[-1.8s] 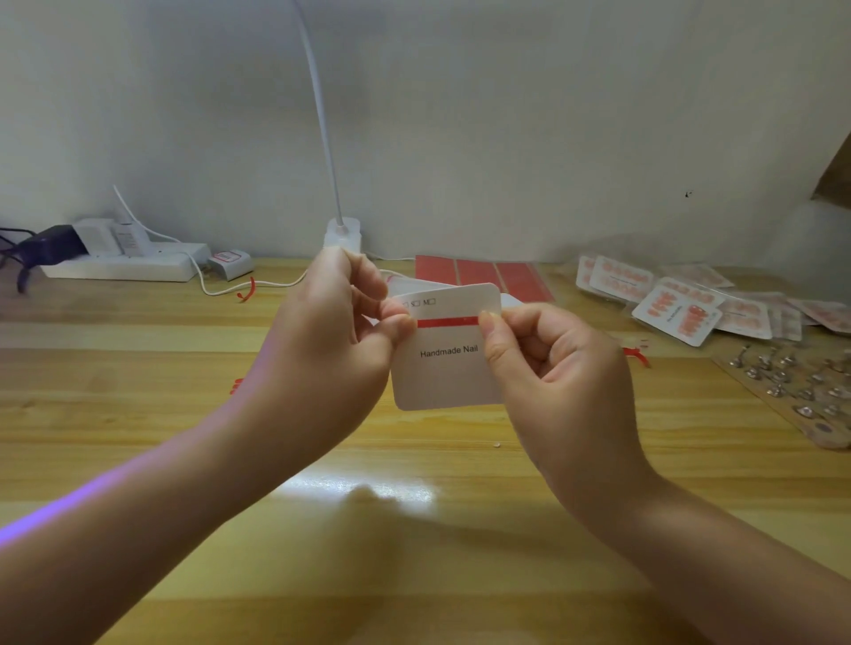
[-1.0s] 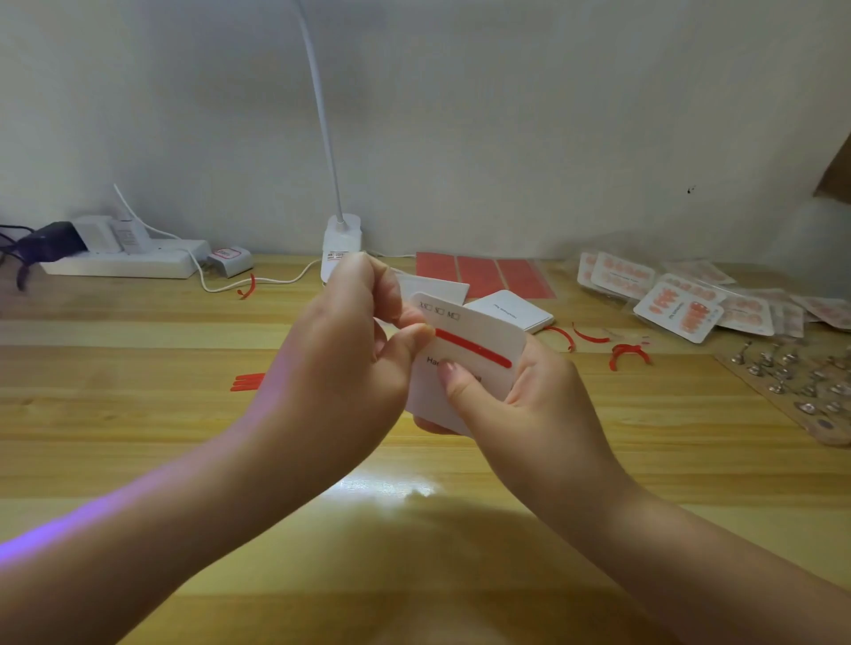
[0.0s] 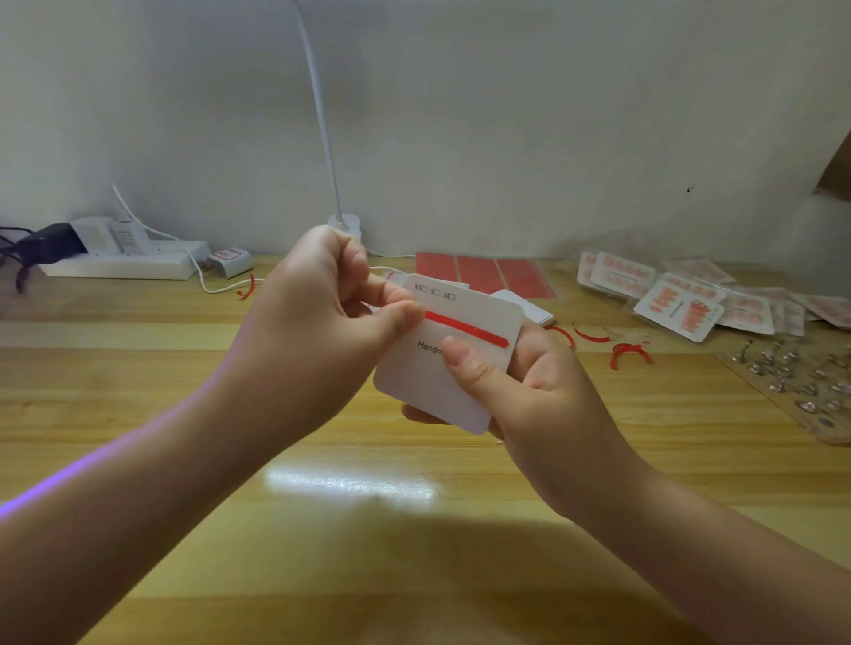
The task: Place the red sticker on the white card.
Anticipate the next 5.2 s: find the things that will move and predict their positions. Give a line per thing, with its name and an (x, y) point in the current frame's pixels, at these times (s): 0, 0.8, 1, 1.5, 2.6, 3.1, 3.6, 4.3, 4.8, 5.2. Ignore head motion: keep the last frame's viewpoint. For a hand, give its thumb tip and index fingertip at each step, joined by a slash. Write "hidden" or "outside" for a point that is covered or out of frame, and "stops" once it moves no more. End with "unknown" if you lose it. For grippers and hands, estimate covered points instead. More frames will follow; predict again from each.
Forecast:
white Handmade Nail card: (448, 354) (446, 362) (454, 359) (445, 389) (429, 387) (420, 390) (415, 390) stops
red adhesive strip: (463, 327) (450, 333) (459, 331) (445, 367) (433, 365) (441, 368) (438, 372) (429, 375) (437, 377) hidden
left hand: (414, 305)/(361, 279) (413, 314)/(353, 279) (383, 308)/(334, 274) (435, 361)/(410, 303) (403, 347)/(402, 294) (436, 372)/(435, 327) (443, 377)/(419, 315) (423, 367)/(414, 313) (439, 375)/(418, 315) (439, 373)/(417, 316)
right hand: (445, 346)/(417, 312) (461, 337)/(417, 318) (467, 333)/(426, 316) (455, 363)/(444, 345) (460, 370)/(446, 358) (441, 390)/(430, 363) (436, 392)/(413, 370) (437, 396)/(410, 375) (440, 396)/(413, 379) (440, 396)/(415, 380)

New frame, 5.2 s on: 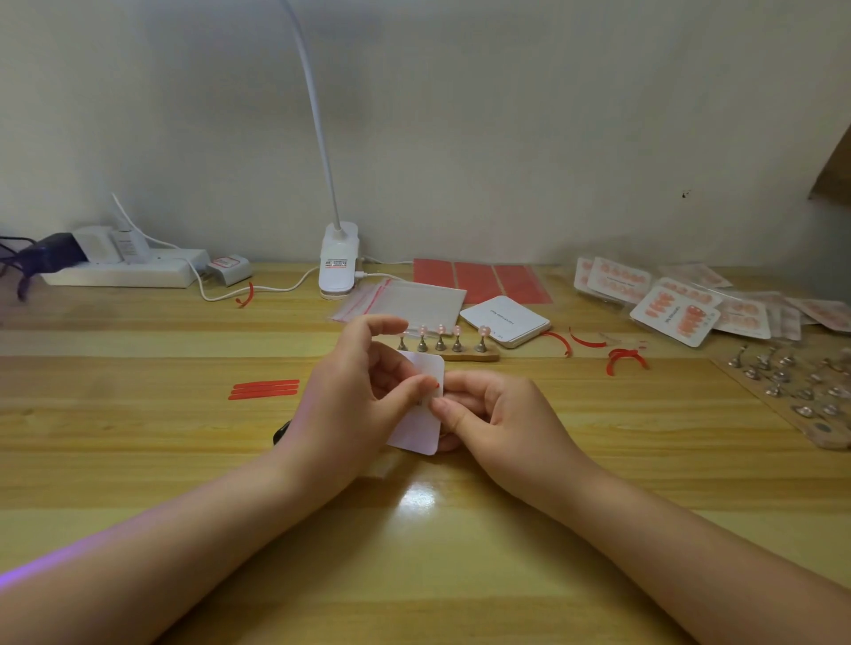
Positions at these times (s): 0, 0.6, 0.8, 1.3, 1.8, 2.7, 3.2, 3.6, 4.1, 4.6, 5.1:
left hand: (434, 380)/(412, 323) (435, 385)/(413, 329) (427, 377)/(413, 331) (433, 383)/(436, 332) (427, 388)/(437, 357) (431, 390)/(434, 359) (431, 394)/(435, 349) (430, 391)/(441, 335) (427, 381)/(427, 335) (430, 380)/(427, 342) (431, 383)/(422, 343)

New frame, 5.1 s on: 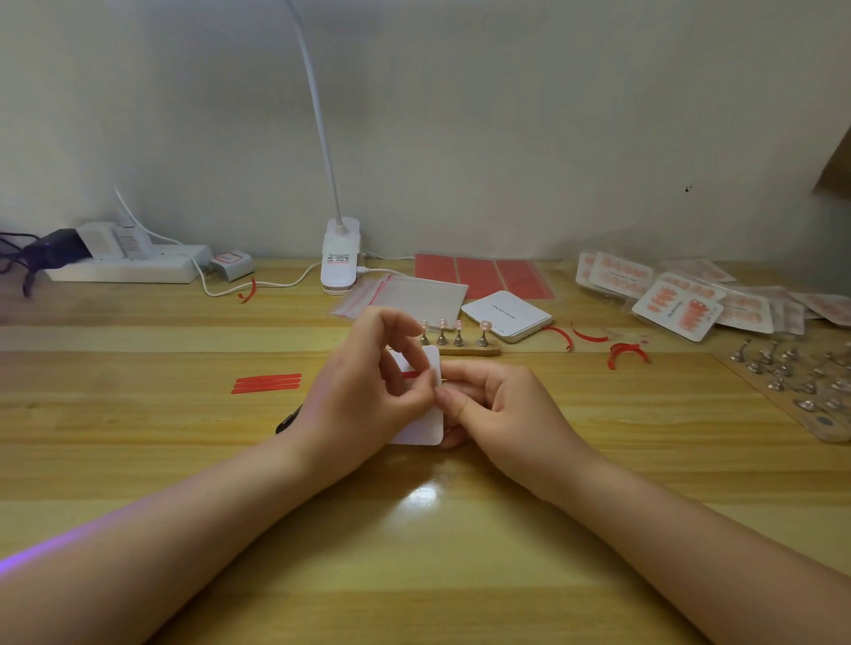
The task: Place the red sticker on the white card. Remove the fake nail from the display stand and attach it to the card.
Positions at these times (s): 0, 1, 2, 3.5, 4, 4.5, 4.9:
white Handmade Nail card: (410, 396) (412, 396) (412, 378) hidden (426, 376) (437, 365) (448, 395)
red adhesive strip: (411, 374) (411, 372) (376, 329) hidden (622, 360) stops
left hand: (433, 377)/(423, 337) (432, 374)/(436, 330) (353, 299)/(351, 282) (604, 310)/(601, 302) (561, 208)/(563, 246) (397, 337)/(400, 321) (412, 376)/(412, 364)
right hand: (435, 391)/(408, 372) (432, 387)/(411, 373) (446, 378)/(434, 362) unknown

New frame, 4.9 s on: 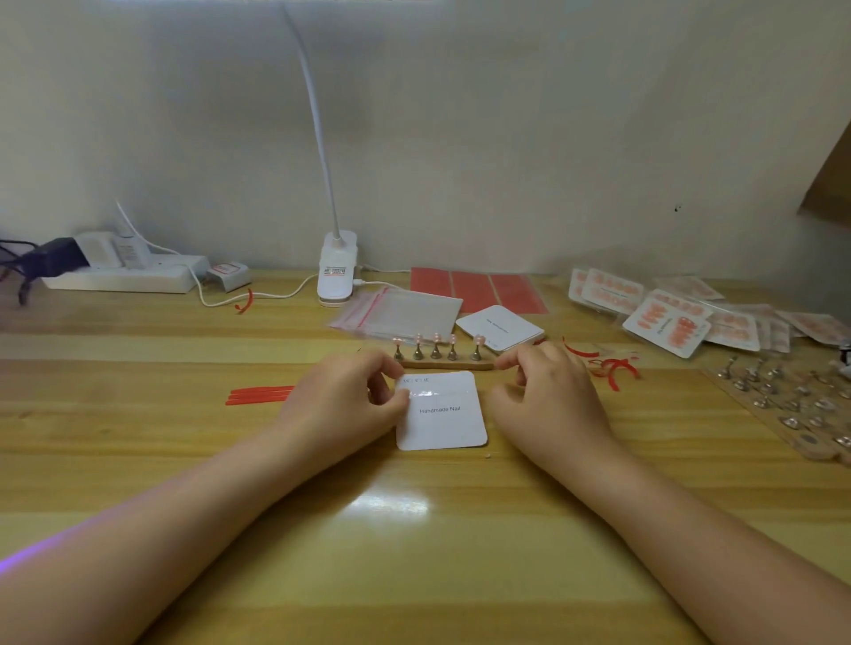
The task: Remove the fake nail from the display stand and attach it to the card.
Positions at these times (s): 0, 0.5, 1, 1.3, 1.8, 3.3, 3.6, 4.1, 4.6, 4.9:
white Handmade Nail card: (440, 410) (436, 430) stops
wooden nail display stand: (440, 363) (440, 363) (441, 382) stops
pink fake nail: (479, 339) (479, 339) (489, 361) (488, 374) (498, 354) (439, 377) (438, 375) (438, 371) (420, 360) (422, 367)
metal nail holder peg: (477, 354) (477, 354) (486, 377) (485, 382) (500, 364) (444, 387) (442, 386) (443, 386) (491, 352) (483, 372)
left hand: (405, 389)/(406, 377) (394, 373)/(383, 322) (402, 373)/(397, 328) (397, 371)/(397, 336) (401, 373)/(396, 336) (438, 391)/(436, 343) (435, 383)/(434, 338) (437, 371)/(427, 328) (416, 357)/(400, 310) (426, 362)/(407, 313)
right hand: (499, 381)/(495, 363) (494, 384)/(496, 335) (483, 376)/(484, 363) (476, 375)/(480, 373) (499, 357)/(492, 362) (448, 391)/(445, 382) (449, 391)/(446, 384) (452, 387)/(445, 380) (490, 354)/(488, 359) (478, 371)/(478, 371)

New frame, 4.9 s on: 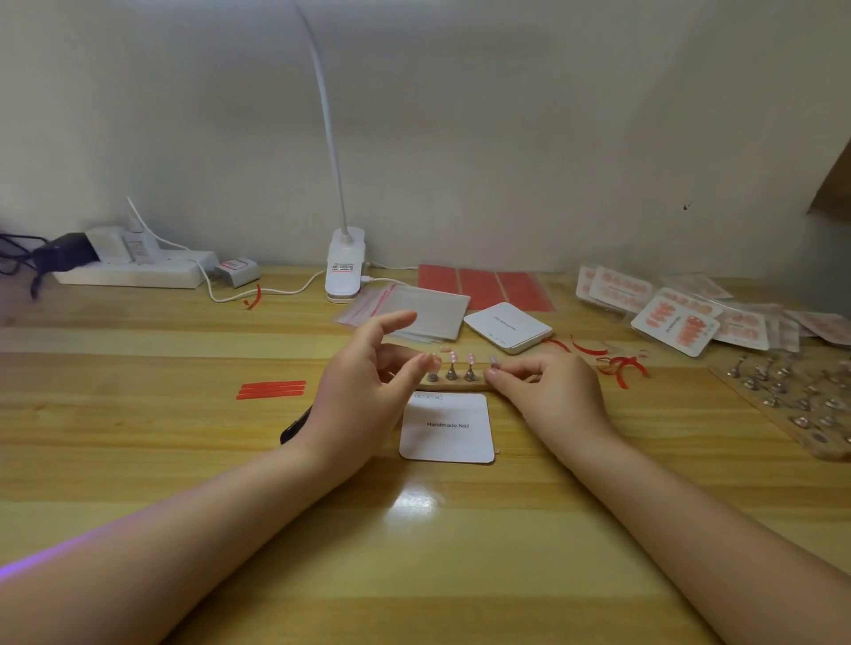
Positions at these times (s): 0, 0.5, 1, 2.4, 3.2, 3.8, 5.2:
white Handmade Nail card: (447, 427) (447, 427) (447, 427) (452, 423) (483, 375) (492, 348) (483, 347)
pink fake nail: (433, 363) (436, 368) (443, 376) (423, 371) (438, 353) (443, 328) (454, 325)
left hand: (437, 359)/(419, 310) (439, 365)/(426, 310) (440, 371)/(436, 316) (424, 371)/(404, 310) (439, 364)/(419, 306) (437, 338)/(413, 284) (446, 315)/(455, 271)
right hand: (487, 368)/(487, 368) (470, 376)/(472, 362) (458, 379)/(446, 370) (435, 457)/(461, 376) (486, 364)/(511, 288) (483, 336)/(492, 281) (469, 333)/(485, 276)

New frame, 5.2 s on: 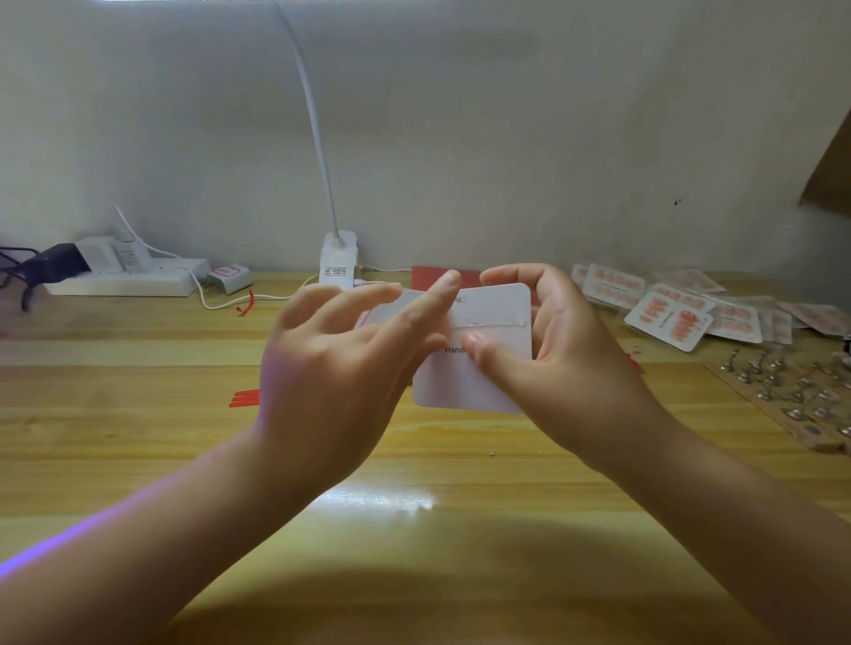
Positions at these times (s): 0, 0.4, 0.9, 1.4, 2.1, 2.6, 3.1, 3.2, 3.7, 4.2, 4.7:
white Handmade Nail card: (472, 348) (483, 340) (474, 353) (472, 354) (471, 370) (450, 399) (445, 400) (447, 400) (442, 407) (437, 416) (438, 440)
pink fake nail: (443, 327) (452, 317) (440, 326) (441, 332) (440, 348) (427, 375) (425, 375) (425, 378) (422, 380) (417, 390) hidden
left hand: (434, 318)/(442, 273) (446, 335)/(419, 263) (435, 323)/(426, 284) (434, 321)/(434, 303) (449, 355)/(421, 306) (434, 368)/(419, 330) (421, 361)/(411, 334) (421, 353)/(410, 330) (426, 358)/(401, 334) (422, 369)/(404, 332) (431, 401)/(401, 382)
right hand: (458, 335)/(473, 277) (474, 325)/(493, 280) (463, 338)/(475, 285) (464, 341)/(477, 290) (460, 354)/(469, 319) (443, 388)/(459, 358) (443, 394)/(454, 361) (442, 394)/(453, 359) (436, 401)/(451, 353) (445, 390)/(468, 351) (490, 381)/(487, 379)

